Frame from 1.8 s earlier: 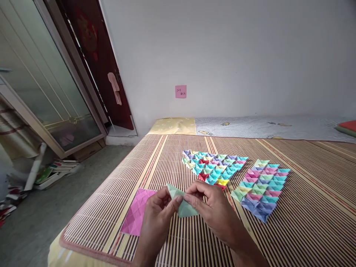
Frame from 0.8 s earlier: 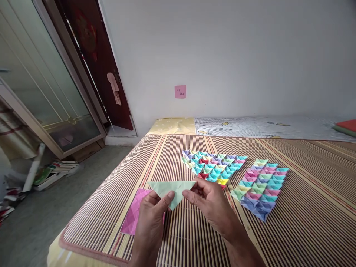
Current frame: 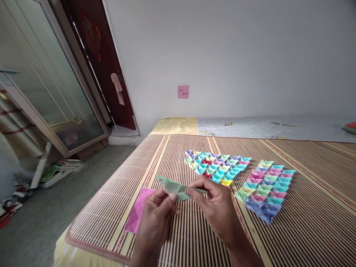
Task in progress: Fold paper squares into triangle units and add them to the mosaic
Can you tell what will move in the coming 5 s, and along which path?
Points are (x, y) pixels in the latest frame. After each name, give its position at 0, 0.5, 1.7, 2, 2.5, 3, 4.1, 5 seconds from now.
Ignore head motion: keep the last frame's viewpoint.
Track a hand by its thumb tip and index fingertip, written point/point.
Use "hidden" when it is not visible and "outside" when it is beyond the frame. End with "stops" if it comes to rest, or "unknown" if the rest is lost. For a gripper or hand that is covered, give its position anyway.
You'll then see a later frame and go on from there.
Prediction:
light green origami paper: (179, 190) (186, 204) (188, 190) (183, 195) (178, 196) (177, 193) (190, 204) (181, 192)
left hand: (181, 194)/(179, 191) (184, 201)/(187, 199) (180, 189)/(176, 179) (185, 196)/(175, 177) (172, 191)/(174, 184) (181, 195)/(169, 174) (188, 194)/(188, 213) (176, 193)/(166, 189)
right hand: (186, 188)/(187, 195) (185, 197)/(186, 200) (189, 186)/(188, 191) (192, 186)/(186, 189) (193, 191)/(181, 188) (189, 188)/(187, 188) (191, 183)/(193, 194) (188, 188)/(188, 191)

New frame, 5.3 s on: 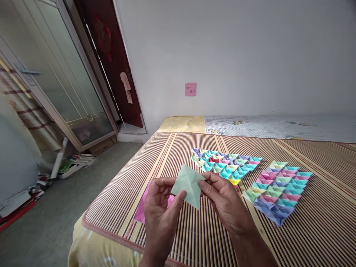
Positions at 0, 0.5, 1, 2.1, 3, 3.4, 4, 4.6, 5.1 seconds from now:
light green origami paper: (189, 185) (189, 184) (192, 187) (187, 185) (198, 200) (194, 200) (199, 201) (200, 200) (192, 189)
left hand: (184, 189)/(175, 185) (185, 191)/(177, 184) (174, 191)/(178, 180) (174, 186)/(173, 191) (190, 192)/(182, 185) (190, 191)/(188, 195) (194, 191)/(191, 197) (193, 191)/(190, 199) (183, 185)/(179, 192)
right hand: (197, 179)/(194, 181) (196, 179)/(194, 180) (198, 180)/(195, 180) (196, 180)/(192, 182) (198, 180)/(199, 191) (194, 181)/(195, 191) (199, 178)/(197, 189) (199, 180)/(201, 191) (202, 180)/(202, 181)

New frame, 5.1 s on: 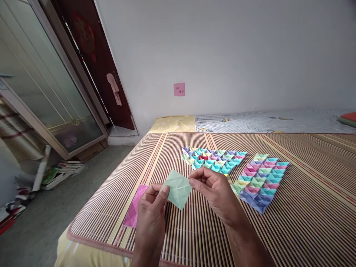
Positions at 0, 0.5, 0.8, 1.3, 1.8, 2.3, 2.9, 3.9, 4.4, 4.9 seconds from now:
light green origami paper: (179, 188) (176, 186) (174, 187) (173, 188) (173, 189) (174, 191) (174, 191) (169, 196) (172, 198) (172, 198)
left hand: (169, 186)/(167, 193) (167, 185)/(165, 191) (164, 184)/(160, 190) (159, 188)/(163, 183) (163, 193)/(164, 183) (164, 187)/(165, 187) (167, 187)/(165, 188) (169, 188)/(170, 192) (172, 190)/(174, 193) (173, 187)/(177, 193)
right hand: (187, 179)/(188, 180) (184, 179)/(186, 186) (184, 179)/(186, 187) (188, 188)/(179, 184) (183, 189)/(180, 183) (182, 178)/(184, 187) (180, 179)/(185, 188) (176, 184)/(180, 193) stops

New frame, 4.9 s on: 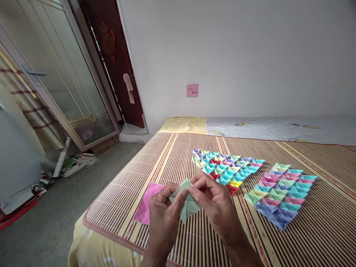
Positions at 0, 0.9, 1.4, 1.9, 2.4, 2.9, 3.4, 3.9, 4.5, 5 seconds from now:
light green origami paper: (186, 200) (186, 199) (187, 200) (188, 201) (193, 202) (197, 198) (190, 203) (187, 200) (188, 206) (189, 204)
left hand: (188, 188)/(191, 194) (188, 189)/(179, 189) (188, 189)/(178, 183) (190, 191)/(180, 182) (192, 193)/(188, 202) (184, 188)/(189, 204) (193, 197)/(193, 198) (190, 193)/(191, 191) (196, 204)/(187, 210) (188, 193)/(190, 205)
right hand: (190, 187)/(195, 197) (189, 187)/(196, 197) (190, 187)/(196, 197) (188, 186)/(188, 188) (192, 182)/(195, 193) (199, 180)/(201, 189) (183, 194)/(187, 195) (189, 187)/(197, 197) (185, 193)/(194, 203) (188, 193)/(195, 202)

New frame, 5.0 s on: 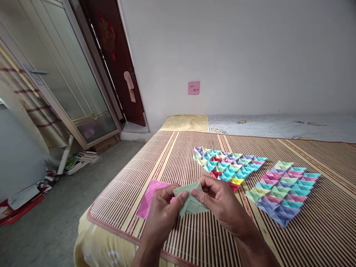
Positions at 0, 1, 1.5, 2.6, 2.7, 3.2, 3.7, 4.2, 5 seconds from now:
light green origami paper: (191, 200) (188, 177) (183, 177) (186, 188) (186, 190) (186, 183) (185, 186) (186, 187) (185, 189)
left hand: (189, 190)/(191, 201) (193, 190)/(190, 183) (182, 183)/(176, 183) (191, 192)/(190, 199) (190, 193)/(191, 202) (188, 190)/(187, 198) (184, 187)/(180, 190) stops
right hand: (190, 189)/(197, 198) (194, 179)/(195, 185) (183, 185)/(179, 182) (193, 185)/(195, 194) (192, 186)/(195, 196) (194, 185)/(197, 196) (193, 186)/(197, 199) (191, 185)/(194, 197) (190, 186)/(195, 199)

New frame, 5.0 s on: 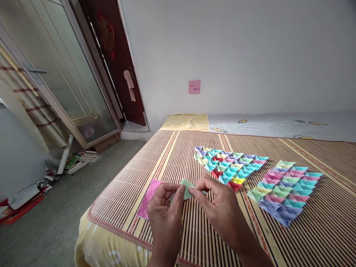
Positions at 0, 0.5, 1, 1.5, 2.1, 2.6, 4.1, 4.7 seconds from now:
left hand: (185, 187)/(182, 190) (185, 186)/(182, 187) (185, 186)/(182, 189) (187, 187)/(178, 186) (194, 189)/(182, 181) (199, 194)/(193, 197) (188, 189)/(186, 189) (186, 190)/(185, 194)
right hand: (192, 186)/(197, 199) (191, 188)/(196, 200) (190, 188)/(196, 201) (188, 188)/(187, 191) (195, 182)/(194, 192) (200, 179)/(198, 186) (186, 189)/(187, 196) (196, 183)/(200, 198)

